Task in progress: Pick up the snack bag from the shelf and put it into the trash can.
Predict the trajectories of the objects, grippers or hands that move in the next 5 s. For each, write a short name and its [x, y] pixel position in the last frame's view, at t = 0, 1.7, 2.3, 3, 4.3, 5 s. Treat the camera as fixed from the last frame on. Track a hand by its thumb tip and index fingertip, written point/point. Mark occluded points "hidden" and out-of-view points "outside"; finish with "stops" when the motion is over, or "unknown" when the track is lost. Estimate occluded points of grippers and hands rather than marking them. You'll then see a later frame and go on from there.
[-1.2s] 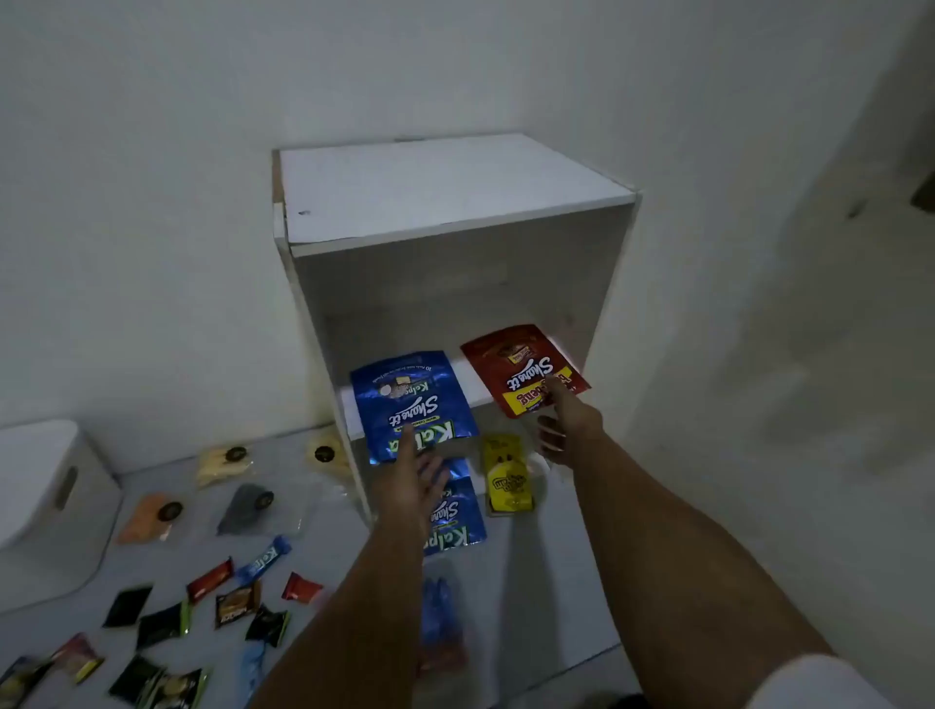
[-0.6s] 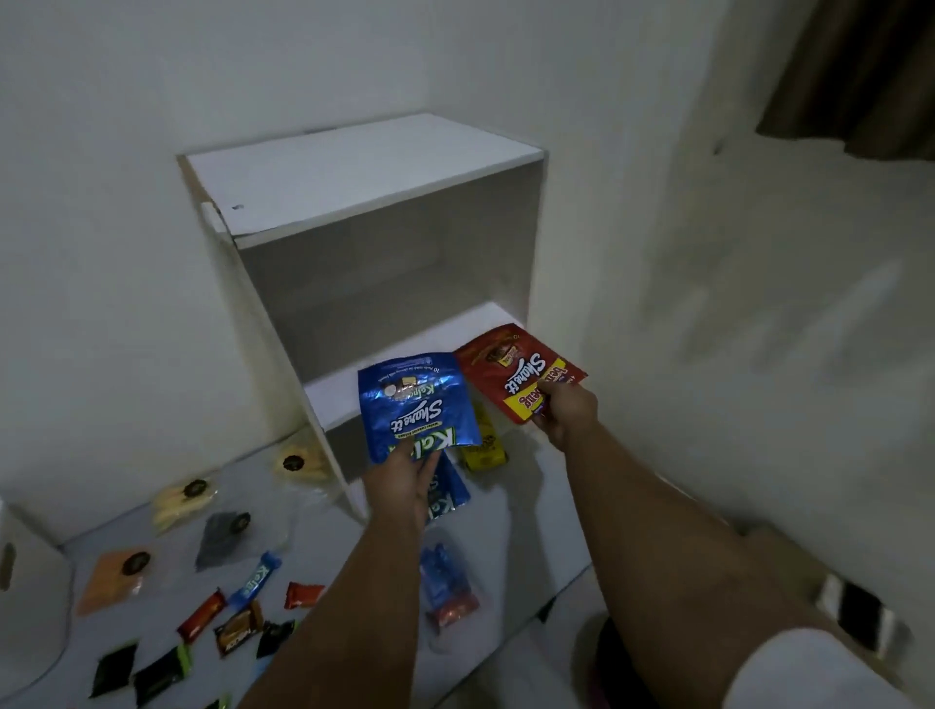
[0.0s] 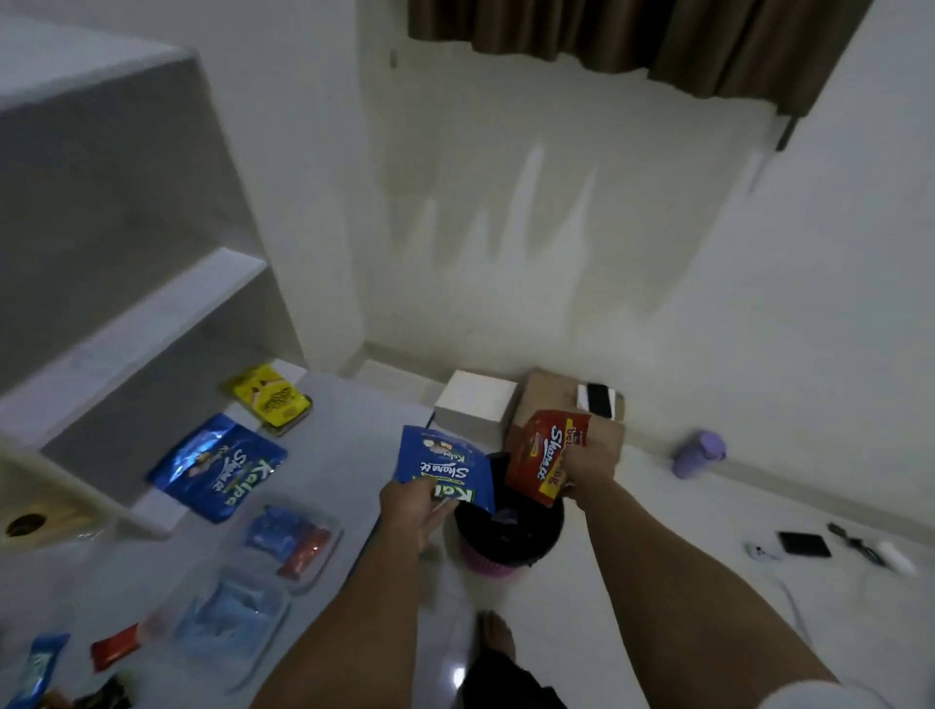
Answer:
blue Kalpa snack bag: [446, 466] [497, 521] [497, 521] [497, 521] [497, 521] hidden
blue Kalpa snack bag: [218, 466] [218, 466] [218, 466] [222, 471] [458, 450] [515, 492]
yellow snack packet: [272, 396] [272, 396] [272, 396] [268, 399] [532, 460] [527, 508]
left hand: [441, 486]/[434, 473] [311, 444]/[307, 452] [224, 483]/[214, 503] [238, 476]/[185, 517] [447, 446]/[444, 440] [515, 461]/[507, 477]
right hand: [563, 453]/[555, 453] [413, 395]/[418, 388] [289, 394]/[309, 389] [254, 407]/[288, 389] [537, 462]/[542, 457] [567, 453]/[574, 446]

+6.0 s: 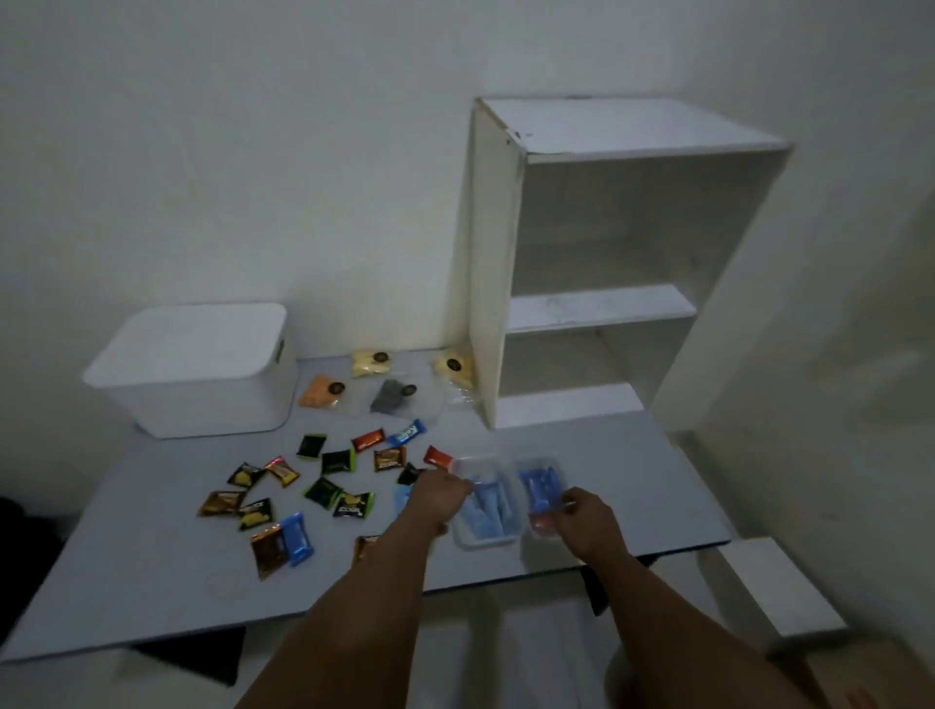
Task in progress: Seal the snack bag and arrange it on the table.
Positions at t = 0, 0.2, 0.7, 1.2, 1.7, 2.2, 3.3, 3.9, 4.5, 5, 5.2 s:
clear bag of orange snacks: [324, 392] [324, 392] [324, 392] [327, 389] [322, 388] [337, 391] [384, 366] [390, 357] [376, 368] [362, 359] [350, 360]
left hand: [472, 491]/[466, 500] [389, 475]/[385, 486] [331, 425]/[320, 424] [327, 395]/[320, 389] [324, 399]/[320, 393] [313, 347]/[316, 377] [343, 344]/[334, 358] [376, 345]/[371, 360] [360, 326]/[368, 332] [340, 318]/[346, 325] [332, 312]/[337, 323]
right hand: [547, 518]/[555, 517] [480, 489]/[485, 482] [392, 424]/[392, 430] [365, 393]/[369, 399] [349, 388]/[349, 380] [341, 363]/[337, 366] [402, 350]/[394, 337] [391, 344]/[393, 329] [392, 328]/[380, 330] [364, 316]/[368, 320] [351, 313]/[354, 317]

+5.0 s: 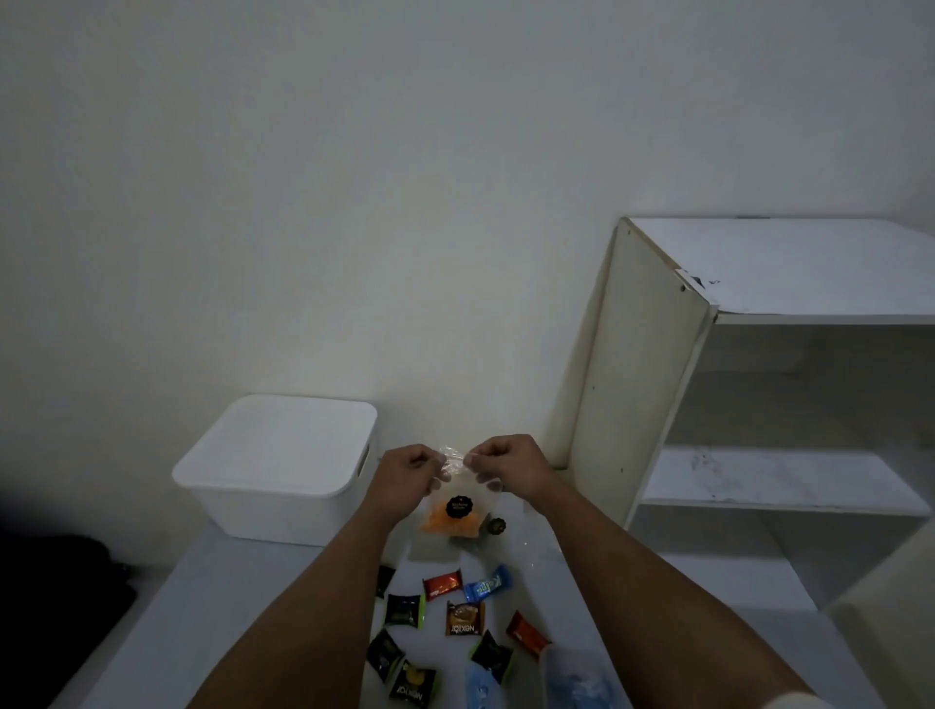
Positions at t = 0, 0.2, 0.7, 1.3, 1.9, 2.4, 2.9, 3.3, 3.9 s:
clear bag of orange snacks: [456, 507] [440, 509] [385, 503] [339, 505] [338, 501] [333, 497] [337, 492] stops
left hand: [438, 459]/[444, 467] [431, 451]/[434, 464] [382, 448]/[381, 464] [346, 445]/[342, 463] [343, 445]/[341, 461] [338, 440]/[343, 450] stops
right hand: [466, 463]/[470, 464] [452, 457]/[455, 460] [398, 454]/[400, 456] [361, 452]/[366, 457] [359, 452]/[367, 457] [354, 448]/[361, 451] [364, 447]/[371, 455] [376, 452]/[378, 458] [378, 452]/[382, 458]

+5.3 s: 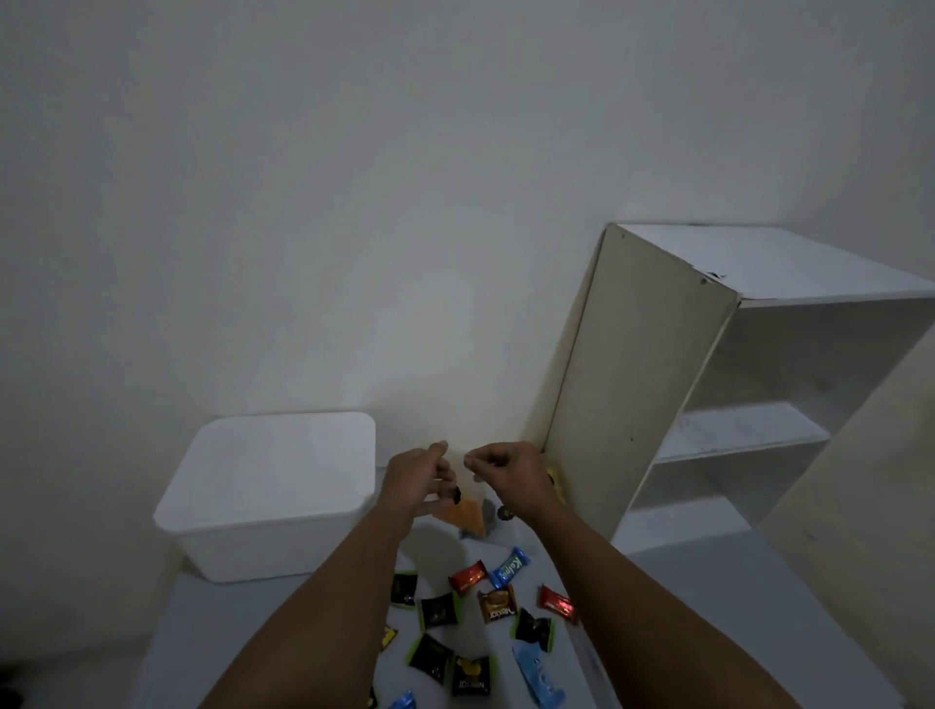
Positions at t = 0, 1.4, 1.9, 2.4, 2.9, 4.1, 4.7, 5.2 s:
clear bag of orange snacks: [460, 503] [531, 483] [539, 486] [507, 508] [457, 459] [403, 449] stops
clear bag of yellow sticks: hidden hidden hidden [450, 464] [450, 464] [450, 464] [456, 460] [486, 460]
left hand: [448, 448]/[450, 467] [499, 460]/[502, 468] [503, 469]/[501, 476] [469, 477]/[468, 486] [428, 455]/[434, 456] [429, 482]/[424, 483] [454, 480]/[443, 483] [474, 455]/[473, 477]
right hand: [469, 461]/[467, 459] [515, 459]/[517, 471] [516, 478]/[518, 481] [503, 465]/[509, 473] [466, 462]/[461, 461] [478, 464]/[488, 452] [486, 462]/[482, 458] [496, 460]/[489, 461]

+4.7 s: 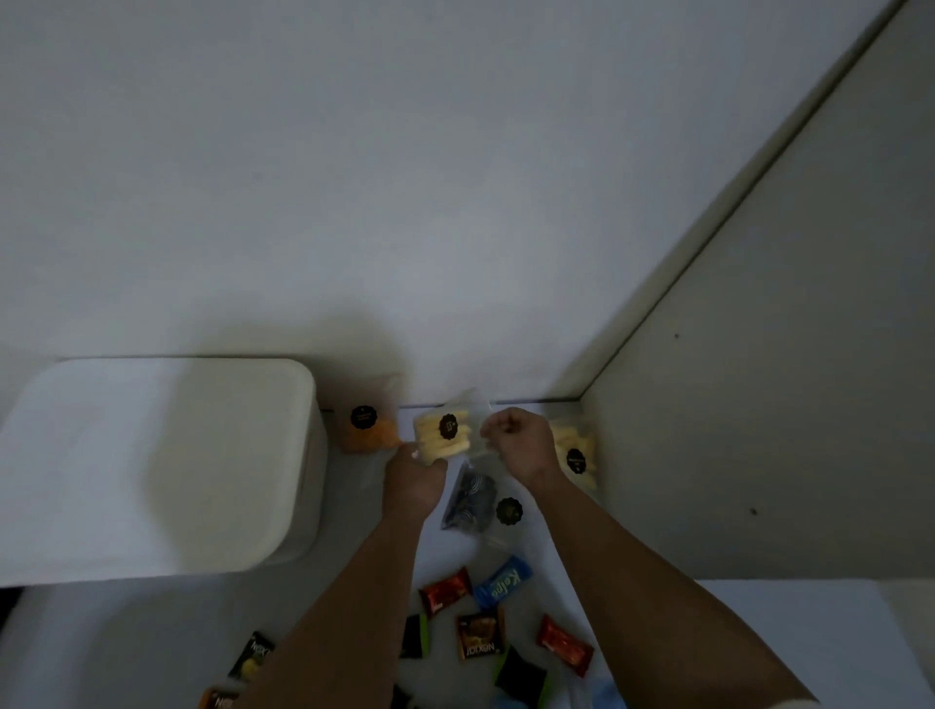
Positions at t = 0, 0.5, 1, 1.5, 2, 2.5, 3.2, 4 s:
clear bag of yellow sticks: [446, 431] [474, 517] [442, 606] outside outside outside outside outside
left hand: [439, 459]/[426, 453] [457, 494]/[451, 525] [415, 634]/[412, 668] [303, 652]/[324, 675] [222, 672]/[245, 689] outside [99, 708]/outside outside
right hand: [490, 437]/[483, 436] [490, 533]/[479, 527] [498, 583]/[479, 580] [372, 635]/[382, 623] [263, 692]/[288, 661] outside/[217, 703] outside/[208, 705] outside

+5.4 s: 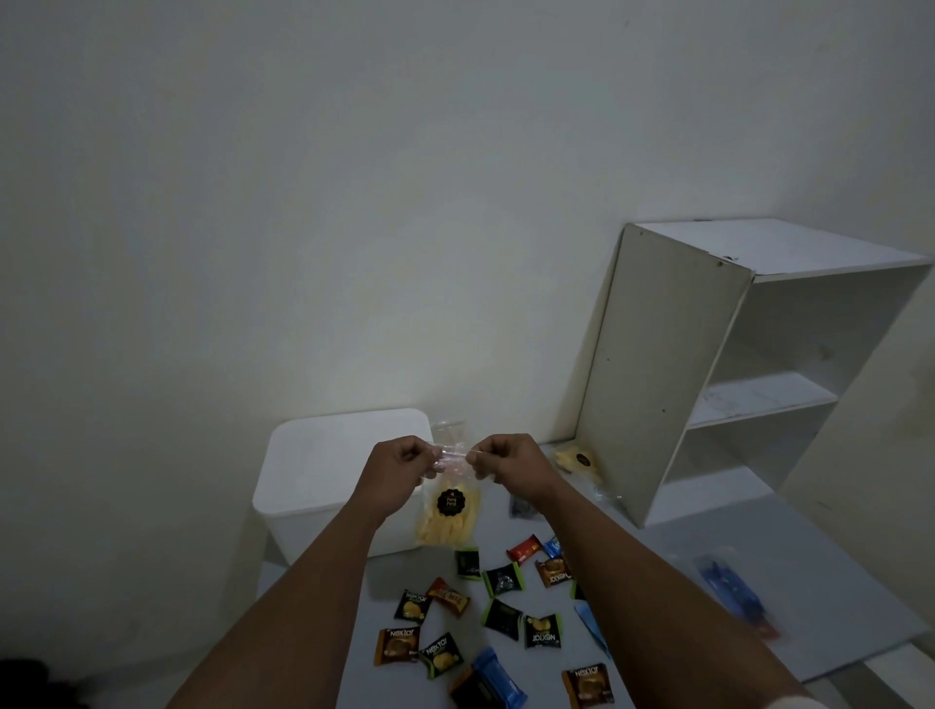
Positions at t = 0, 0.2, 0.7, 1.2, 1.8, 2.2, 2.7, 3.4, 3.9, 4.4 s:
clear bag of yellow sticks: [450, 504] [448, 505] [463, 501] [522, 491] [501, 440] [487, 444] stops
clear bag of dark snacks: [524, 507] [524, 507] [524, 507] [524, 507] [524, 507] [524, 507] [524, 507] [535, 498] [525, 508] [502, 527]
left hand: [434, 453]/[439, 463] [432, 453]/[435, 463] [451, 450]/[448, 464] [505, 447]/[505, 457] [494, 449]/[496, 452] [490, 451]/[486, 465] [511, 465]/[508, 474] [546, 493]/[542, 497] [531, 452]/[528, 470] [492, 479]/[499, 486]
right hand: [471, 457]/[470, 464] [471, 457]/[472, 466] [498, 460]/[497, 467] [547, 478]/[545, 481] [515, 437]/[512, 430] [504, 442]/[497, 438] [550, 431]/[544, 429] [578, 490]/[588, 502] [532, 462]/[533, 472] [500, 478]/[499, 483]

